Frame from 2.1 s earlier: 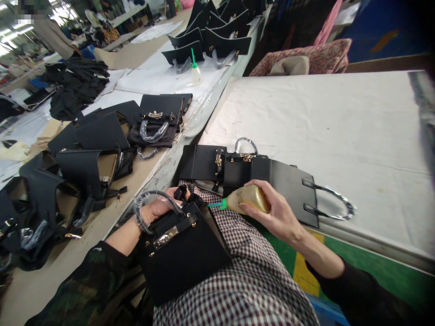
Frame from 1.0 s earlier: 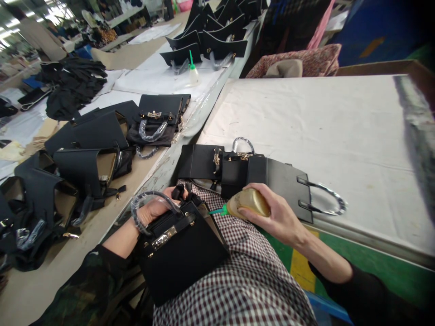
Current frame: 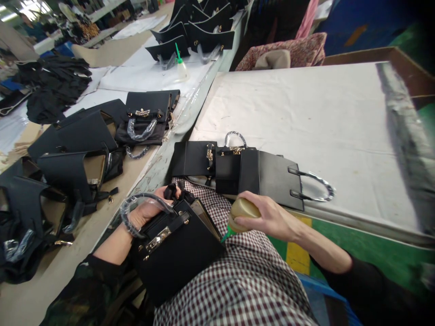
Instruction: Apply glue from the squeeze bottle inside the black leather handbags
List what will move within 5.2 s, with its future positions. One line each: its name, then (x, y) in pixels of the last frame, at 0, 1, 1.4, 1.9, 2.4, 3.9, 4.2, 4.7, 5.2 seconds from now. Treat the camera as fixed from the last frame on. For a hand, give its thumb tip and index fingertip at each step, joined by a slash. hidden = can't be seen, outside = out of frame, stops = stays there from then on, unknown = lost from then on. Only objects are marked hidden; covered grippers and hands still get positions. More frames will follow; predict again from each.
glue squeeze bottle with green nozzle: (243, 216) (222, 182) (220, 183) (223, 190) (228, 193) (230, 203) (231, 210) (232, 211) (231, 200)
black leather handbag: (175, 249) (159, 228) (158, 228) (161, 233) (164, 239) (167, 238) stops
left hand: (180, 205)/(179, 197) (164, 218)/(160, 213) (167, 217)/(161, 214) (163, 230)/(163, 225) (161, 246)/(165, 242) (165, 244)/(169, 239) stops
right hand: (236, 217)/(240, 209) (215, 187)/(222, 174) (214, 186)/(220, 177) (218, 190)/(222, 183) (221, 194)/(226, 186) (224, 199)/(228, 200) (226, 206)/(226, 207) (226, 207)/(229, 207) (225, 197)/(230, 197)

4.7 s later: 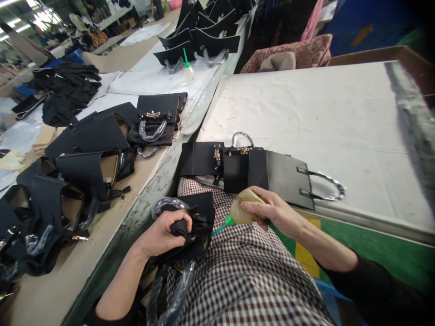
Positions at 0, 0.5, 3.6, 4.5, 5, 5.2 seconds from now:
glue squeeze bottle with green nozzle: (245, 207) (243, 198) (260, 216) (260, 193) (246, 176) (239, 172)
black leather handbag: (182, 233) (184, 232) (166, 248) (176, 205) (182, 198) (181, 199)
left hand: (180, 239)/(186, 235) (180, 240)/(188, 235) (137, 253)/(140, 240) (145, 198)/(144, 193) (160, 180)/(159, 175) (160, 180)/(158, 175)
right hand: (240, 204)/(241, 204) (236, 195)/(241, 195) (268, 208)/(253, 206) (265, 186)/(254, 189) (244, 179)/(250, 164) (235, 176)/(243, 160)

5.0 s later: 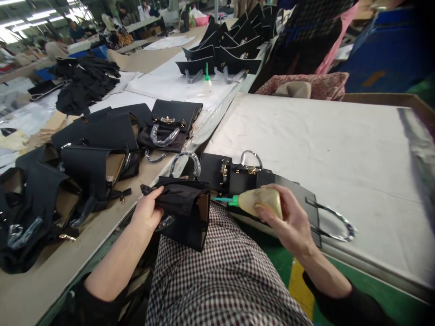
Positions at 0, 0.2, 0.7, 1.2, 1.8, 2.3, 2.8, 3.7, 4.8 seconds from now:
glue squeeze bottle with green nozzle: (258, 202) (252, 197) (253, 197) (252, 195) (253, 204) (247, 211) (244, 222) (244, 219) (249, 234)
black leather handbag: (184, 211) (183, 212) (182, 212) (183, 213) (184, 213) (184, 212) (184, 212) (184, 212) (168, 227)
left hand: (164, 188)/(163, 182) (164, 188)/(163, 182) (164, 188)/(164, 182) (165, 189)/(165, 183) (166, 188)/(166, 183) (166, 188)/(166, 183) (166, 188)/(165, 182) (167, 188)/(166, 183) (139, 219)/(137, 212)
right hand: (256, 205)/(264, 190) (248, 201)/(257, 184) (249, 200)/(258, 184) (247, 197)/(255, 182) (250, 205)/(258, 191) (244, 211)/(249, 198) (239, 222)/(244, 211) (239, 220)/(246, 207) (247, 234)/(251, 222)

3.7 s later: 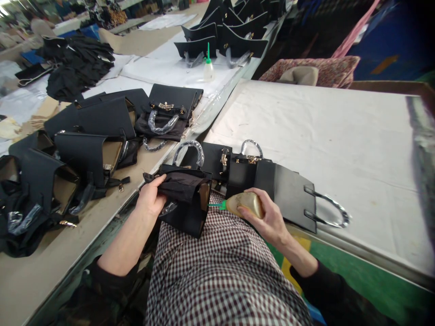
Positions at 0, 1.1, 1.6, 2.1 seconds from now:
glue squeeze bottle with green nozzle: (243, 206) (248, 220) (240, 213) (241, 214)
black leather handbag: (184, 199) (168, 214) (161, 223) (157, 238)
left hand: (166, 176)/(165, 171) (138, 206)/(136, 199) (130, 222)/(129, 214) (124, 237)/(123, 226)
right hand: (239, 206)/(246, 194) (247, 219)/(250, 209) (235, 217)/(242, 200) (236, 215)/(241, 203)

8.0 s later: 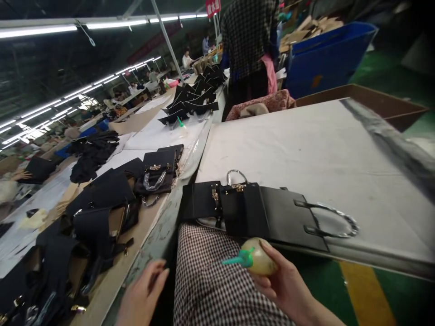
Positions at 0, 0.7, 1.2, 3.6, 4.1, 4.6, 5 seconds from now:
glue squeeze bottle with green nozzle: (257, 257) (277, 258) (288, 242) (188, 212) (188, 202) (185, 211) (173, 218)
black leather handbag: (200, 201) (206, 191) (160, 200) (155, 292) (174, 266) (170, 277) outside
left hand: (167, 267)/(166, 263) (195, 201)/(200, 196) (142, 200)/(143, 198) unknown
right hand: (260, 243)/(253, 253) (280, 244)/(274, 259) (294, 233)/(272, 231) (182, 215)/(178, 209) (190, 198)/(178, 201) (186, 206)/(174, 209) (176, 204)/(163, 219)

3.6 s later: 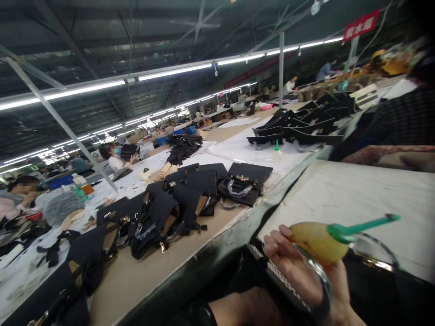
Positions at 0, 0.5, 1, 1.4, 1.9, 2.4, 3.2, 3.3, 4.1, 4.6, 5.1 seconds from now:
glue squeeze bottle with green nozzle: (319, 242) (311, 231) (301, 237) (279, 235) outside outside outside outside (392, 318) outside outside
black leather handbag: (268, 290) (288, 283) (286, 290) outside outside outside (311, 310) (315, 308) outside outside outside
right hand: (311, 240)/(297, 230) (318, 228)/(293, 223) (305, 233)/(283, 228) (286, 224)/(269, 230) outside outside outside outside (390, 287)/(350, 296) outside outside

